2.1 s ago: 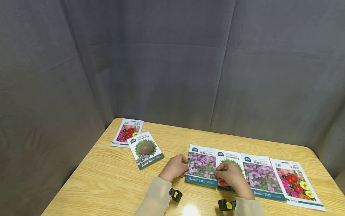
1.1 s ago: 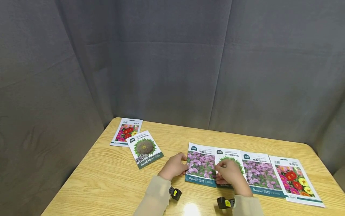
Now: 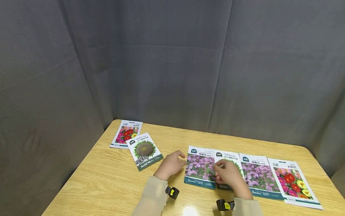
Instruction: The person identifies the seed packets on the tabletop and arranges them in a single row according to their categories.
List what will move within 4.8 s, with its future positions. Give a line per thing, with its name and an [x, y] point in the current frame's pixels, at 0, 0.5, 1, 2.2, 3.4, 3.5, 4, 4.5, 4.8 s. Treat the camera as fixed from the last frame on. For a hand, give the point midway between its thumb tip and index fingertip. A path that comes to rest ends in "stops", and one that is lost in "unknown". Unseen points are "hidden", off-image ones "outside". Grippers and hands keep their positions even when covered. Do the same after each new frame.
sunflower seed packet: [144, 151] [144, 151] [145, 151] [145, 151] [163, 149] [164, 149] [168, 154] [170, 158] [172, 159]
left hand: [186, 156] [167, 143] [137, 141] [135, 149] [152, 145] [153, 145] [157, 148] [160, 150] [161, 151]
right hand: [211, 163] [200, 153] [179, 148] [163, 153] [177, 158] [178, 160] [180, 164] [182, 167] [183, 168]

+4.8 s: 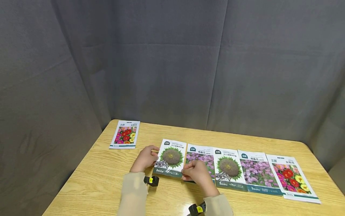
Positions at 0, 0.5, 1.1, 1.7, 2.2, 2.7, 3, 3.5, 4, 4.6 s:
left hand: [160, 150] [161, 151] [161, 151] [161, 151] [161, 151] [161, 151] [161, 151] [162, 151] [154, 148] [130, 137]
right hand: [182, 167] [183, 167] [183, 167] [185, 166] [184, 167] [184, 167] [184, 167] [183, 165] [177, 160] [160, 149]

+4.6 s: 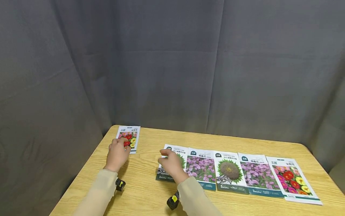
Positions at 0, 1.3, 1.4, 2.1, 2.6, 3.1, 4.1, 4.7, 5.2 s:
red and yellow flower seed packet: [127, 138] [127, 140] [128, 140] [131, 144] [135, 143] [139, 145] [145, 155] [146, 158] [147, 159]
left hand: [131, 142] [118, 147] [118, 147] [119, 149] [123, 149] [126, 151] [132, 160] [134, 161] [134, 162]
right hand: [161, 153] [141, 149] [141, 148] [142, 150] [146, 153] [152, 158] [156, 167] stops

